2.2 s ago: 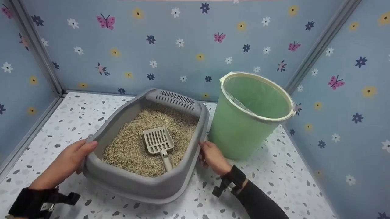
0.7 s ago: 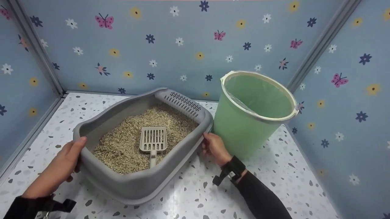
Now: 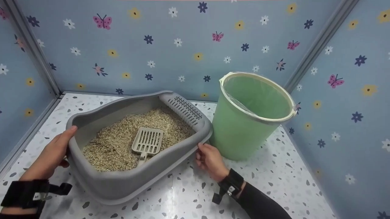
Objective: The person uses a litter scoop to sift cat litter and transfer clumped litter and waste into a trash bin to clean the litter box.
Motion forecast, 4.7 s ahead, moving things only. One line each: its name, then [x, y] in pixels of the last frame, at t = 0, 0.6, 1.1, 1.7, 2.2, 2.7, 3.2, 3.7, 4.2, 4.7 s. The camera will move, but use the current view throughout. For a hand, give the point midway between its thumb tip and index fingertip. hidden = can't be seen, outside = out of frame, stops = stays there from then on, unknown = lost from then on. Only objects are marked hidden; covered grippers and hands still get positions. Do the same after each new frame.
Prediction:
gray plastic litter box: [137, 146] [137, 146] [139, 145] [143, 145] [143, 143] [145, 141] [147, 140] stops
left hand: [74, 132] [74, 141] [77, 137] [77, 145] [77, 156] [78, 157] [71, 171] [77, 175] [85, 179] [84, 177]
right hand: [195, 144] [203, 135] [205, 141] [206, 139] [207, 134] [207, 132] [205, 128] [206, 128] [199, 123] [200, 128]

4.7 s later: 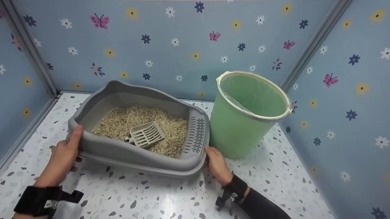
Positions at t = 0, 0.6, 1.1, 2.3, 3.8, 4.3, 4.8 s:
gray plastic litter box: [140, 129] [140, 130] [140, 131] [143, 133] [147, 133] [149, 133] [150, 133]
left hand: [77, 136] [78, 132] [88, 140] [101, 131] [106, 130] [104, 128] [106, 132]
right hand: [199, 145] [197, 145] [200, 136] [198, 147] [200, 138] [198, 144] [196, 138]

